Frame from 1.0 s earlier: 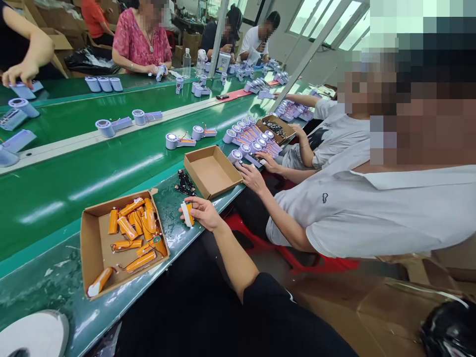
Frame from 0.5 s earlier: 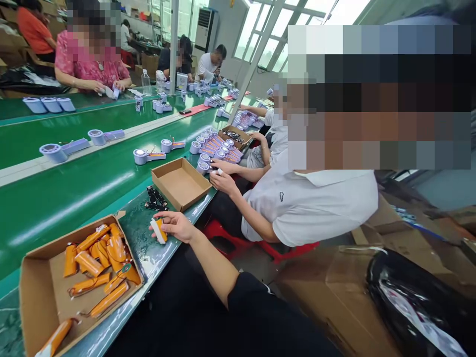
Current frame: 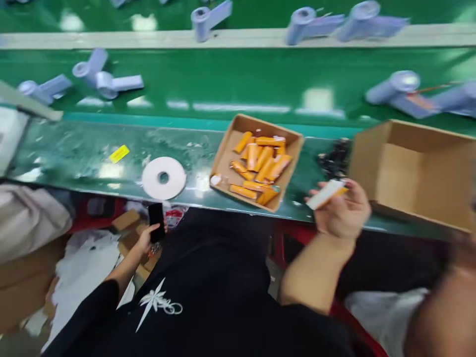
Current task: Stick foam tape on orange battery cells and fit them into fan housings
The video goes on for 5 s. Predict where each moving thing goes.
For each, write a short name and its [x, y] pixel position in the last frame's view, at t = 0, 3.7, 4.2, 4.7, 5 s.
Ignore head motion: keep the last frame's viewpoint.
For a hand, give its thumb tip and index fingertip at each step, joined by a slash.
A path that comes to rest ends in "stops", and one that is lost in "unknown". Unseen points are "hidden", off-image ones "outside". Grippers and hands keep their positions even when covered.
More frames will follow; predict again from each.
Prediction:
orange battery cell: [327, 194] [459, 251] [450, 243] [401, 210] [420, 75]
lilac fan housing: [118, 85] [118, 85] [118, 85] [197, 87] [275, 88]
left hand: [160, 219]/[166, 220] [237, 249]/[231, 247] unknown
right hand: [327, 194]/[339, 182] [375, 215]/[361, 199] [348, 189]/[333, 175] [332, 184]/[332, 170] [374, 88]/[372, 76]

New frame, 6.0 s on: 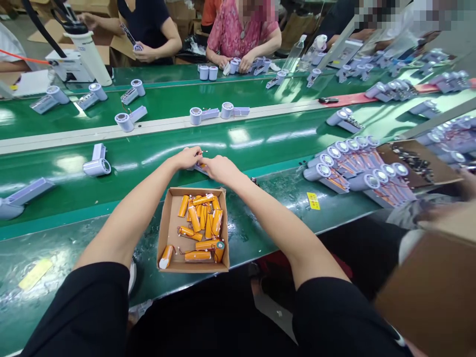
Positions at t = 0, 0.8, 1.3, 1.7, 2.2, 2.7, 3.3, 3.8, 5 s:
orange battery cell: [201, 164] hidden hidden [197, 201] [197, 201] [197, 201] [197, 201] [197, 201] hidden
lilac fan housing: [199, 168] [206, 159] [209, 159] [189, 197] [189, 197] [189, 197] [189, 197] [189, 197] hidden
white foam tape roll: [132, 275] [132, 275] [132, 275] [99, 291] [45, 305] [113, 280] [141, 282] [131, 277] hidden
orange battery cell: [166, 257] [166, 257] [166, 257] [166, 257] [166, 257] [178, 244] [173, 258] [184, 253] [166, 299]
right hand: [202, 168]/[200, 163] [200, 150]/[201, 158] [200, 154]/[206, 154] [200, 210]/[198, 204] [143, 347]/[145, 332] [178, 255]/[178, 243] [173, 275]/[180, 261] [169, 269]/[171, 234] [159, 329]/[160, 296]

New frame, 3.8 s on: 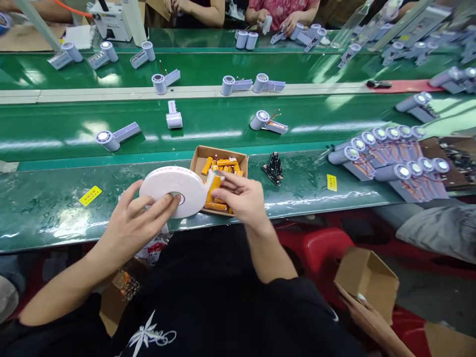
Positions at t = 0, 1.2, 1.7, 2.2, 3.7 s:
white foam tape roll: [173, 193] hidden hidden [152, 208] [155, 202]
orange battery cell: [214, 185] [184, 236] [201, 242] [198, 237] [206, 232]
right hand: [203, 192]/[203, 172] [178, 253]/[179, 233] [199, 253]/[199, 242] [203, 247]/[199, 240] [193, 249]/[195, 230]

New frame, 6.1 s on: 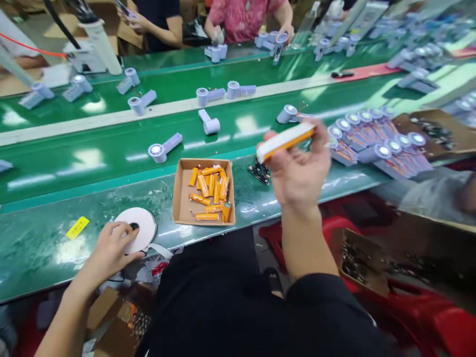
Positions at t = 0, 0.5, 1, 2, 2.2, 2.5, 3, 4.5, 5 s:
orange battery cell: [286, 142] [269, 184] [182, 142] [182, 140] [182, 140] [132, 149] [126, 149] hidden hidden
lilac fan housing: [164, 149] [173, 145] [175, 153] [182, 148] [172, 140] [123, 150] [119, 154] [134, 146] [322, 142]
lilac fan housing: [209, 123] [209, 123] [209, 123] [209, 123] [209, 123] [230, 119] [194, 123] [135, 188] [135, 188]
left hand: [141, 254]/[141, 237] [173, 156]/[170, 152] [175, 147]/[174, 148] [182, 142]/[184, 145] [163, 139]/[167, 141] [113, 149]/[118, 151] [138, 215]/[139, 203] unknown
right hand: [275, 154]/[302, 119] [263, 190]/[277, 175] [185, 146]/[178, 138] [184, 152]/[185, 151] [213, 130]/[209, 133] [242, 124]/[244, 123] [199, 140]/[201, 130] [135, 132]/[138, 138] [317, 151]/[316, 146]

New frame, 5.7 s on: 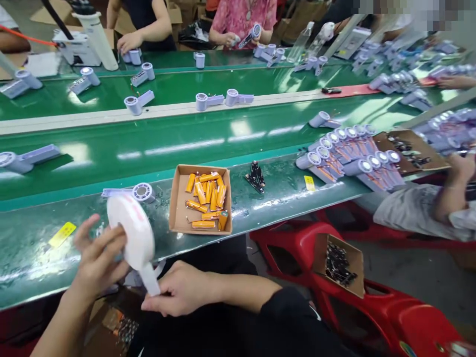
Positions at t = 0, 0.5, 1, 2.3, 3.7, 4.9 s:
white foam tape roll: [131, 230] [134, 217] [152, 223] [126, 249] [126, 249] [123, 246]
lilac fan housing: [130, 192] [130, 192] [130, 192] [140, 186] [175, 157] [216, 141]
orange battery cell: hidden [200, 195] [201, 194] [243, 225] [175, 148] hidden
left hand: [127, 241]/[127, 238] [143, 235]/[136, 224] [145, 238]/[157, 226] [156, 199]/[142, 190] [172, 151]/[172, 149] [111, 283]/[122, 253]
right hand: [141, 318]/[151, 310] [199, 189]/[205, 189] [198, 199]/[193, 191] [238, 227]/[243, 207] [178, 158]/[175, 147] [196, 159]/[193, 154]

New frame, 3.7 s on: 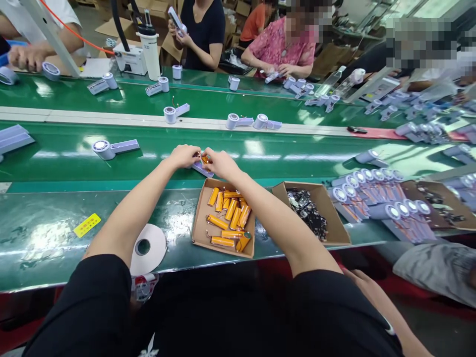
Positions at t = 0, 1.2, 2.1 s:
white foam tape roll: [144, 248] [140, 246] [153, 220]
lilac fan housing: [202, 167] [258, 163] [258, 163]
orange battery cell: [205, 159] hidden [254, 167]
left hand: [198, 160]/[198, 158] [120, 282]/[141, 254] [153, 239]/[160, 228]
right hand: [203, 168]/[202, 157] [229, 174]/[224, 168] [214, 223]/[215, 218]

